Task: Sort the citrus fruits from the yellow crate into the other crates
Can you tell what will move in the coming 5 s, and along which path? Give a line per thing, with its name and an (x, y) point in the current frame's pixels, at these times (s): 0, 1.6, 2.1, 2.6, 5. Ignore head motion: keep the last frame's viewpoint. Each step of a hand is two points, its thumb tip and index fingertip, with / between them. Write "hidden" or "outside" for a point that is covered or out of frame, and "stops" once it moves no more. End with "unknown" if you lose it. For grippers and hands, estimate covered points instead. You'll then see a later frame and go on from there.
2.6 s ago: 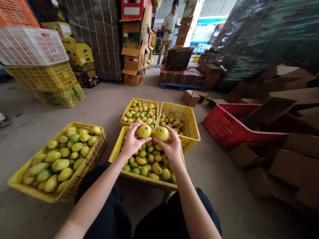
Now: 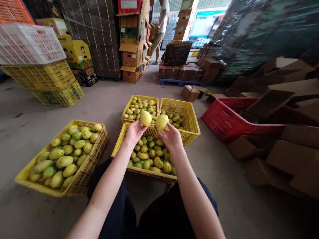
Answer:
yellow lemon: (145, 118) hidden (134, 112) hidden hidden
large pale yellow lemon: (162, 122) (178, 133) (182, 134) (177, 133) hidden
right hand: (166, 123)/(164, 122) (182, 124)/(177, 124) (184, 127)/(180, 126) (179, 125)/(175, 127) (196, 129)/(194, 126)

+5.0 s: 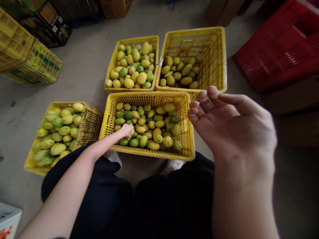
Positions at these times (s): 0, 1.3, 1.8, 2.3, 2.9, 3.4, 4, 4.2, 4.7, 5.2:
round yellow lemon: hidden (182, 104) (171, 106) (152, 113) (145, 114) (134, 110) (136, 97) (133, 96) (123, 97) (121, 92)
small bright yellow lemon: hidden hidden (134, 100) (132, 107) (125, 113) (121, 110) (101, 100) (99, 98) (100, 103) (100, 98)
right hand: (218, 95)/(214, 89) (189, 86)/(186, 90) (174, 89)/(174, 90) (158, 93)/(156, 98) (155, 87)/(139, 98) (135, 96)/(126, 110) (124, 106)/(140, 83) (127, 105)/(129, 84) (118, 111)/(130, 88) (122, 101)/(134, 85)

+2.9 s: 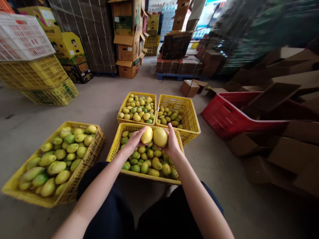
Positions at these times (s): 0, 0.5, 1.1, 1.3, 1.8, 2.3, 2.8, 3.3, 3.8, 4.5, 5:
round yellow lemon: (160, 137) (153, 133) (157, 126) (156, 125) (151, 124) (153, 122) (152, 130) (152, 134) (152, 131) stops
small bright yellow lemon: (147, 135) (142, 133) (136, 124) (136, 123) (138, 125) (138, 123) (139, 128) (139, 132) (140, 130) stops
left hand: (147, 126)/(149, 133) (139, 123)/(147, 135) (144, 127)/(136, 119) (143, 128)/(136, 118) (144, 131)/(137, 118) (135, 123)/(134, 120) (142, 125)/(143, 123) (137, 122)/(144, 126) (135, 124)/(145, 125) stops
right hand: (167, 123)/(157, 127) (155, 125)/(149, 132) (150, 129)/(159, 120) (151, 129)/(155, 119) (146, 132)/(155, 121) (156, 126)/(159, 120) (146, 129)/(148, 125) (152, 123)/(143, 127) (154, 124)/(146, 127) stops

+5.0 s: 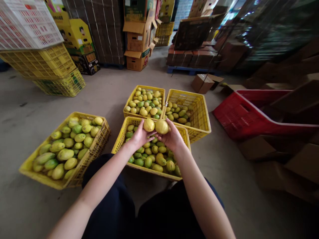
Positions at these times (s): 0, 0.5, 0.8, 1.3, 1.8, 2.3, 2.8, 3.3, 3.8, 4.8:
round yellow lemon: (162, 127) (162, 127) (162, 127) (163, 123) (164, 122) (164, 127) (164, 129) (160, 128) (161, 128) (167, 119)
small bright yellow lemon: (149, 125) (149, 126) (149, 125) (149, 122) (150, 121) (150, 124) (142, 126) (143, 125) (143, 124) (151, 118)
left hand: (143, 120)/(155, 121) (143, 120)/(156, 122) (144, 119)/(156, 123) (156, 128)/(149, 118) (155, 126)/(150, 116) (148, 119)/(150, 119) (139, 118)/(149, 121) (139, 121)/(148, 120) (139, 121)/(148, 122) (148, 119)/(145, 114)
right hand: (165, 119)/(157, 123) (165, 119)/(157, 123) (164, 119)/(157, 123) (156, 126)/(166, 119) (157, 127)/(167, 119) (162, 120)/(161, 120) (165, 119)/(162, 122) (163, 122)/(157, 122) (164, 121)/(158, 122) (171, 119)/(173, 117)

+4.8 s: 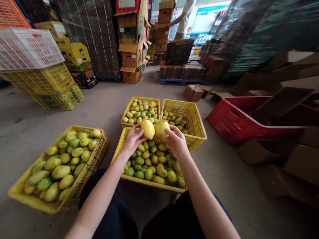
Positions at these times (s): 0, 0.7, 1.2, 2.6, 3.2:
round yellow lemon: (162, 129) (156, 137) (154, 136) (161, 146) (158, 138)
small bright yellow lemon: (148, 129) (143, 133) (143, 132) (141, 143) (139, 133)
left hand: (144, 130)/(142, 125) (148, 132)/(146, 129) (139, 128)/(144, 125) (142, 132)/(147, 140) (134, 126)/(143, 125)
right hand: (166, 129)/(167, 127) (148, 138)/(152, 132) (157, 132)/(154, 130) (161, 136)/(155, 141) (163, 129)/(156, 129)

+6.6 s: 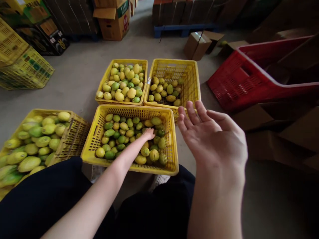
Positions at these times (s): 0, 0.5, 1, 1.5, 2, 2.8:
large blemished yellow lemon: hidden hidden hidden (158, 119) (173, 123) (153, 125)
right hand: (207, 112)/(203, 103) (214, 115)/(212, 108) (207, 115)/(206, 110) (185, 111)/(184, 108) (182, 107)/(170, 106) (158, 109)/(150, 109)

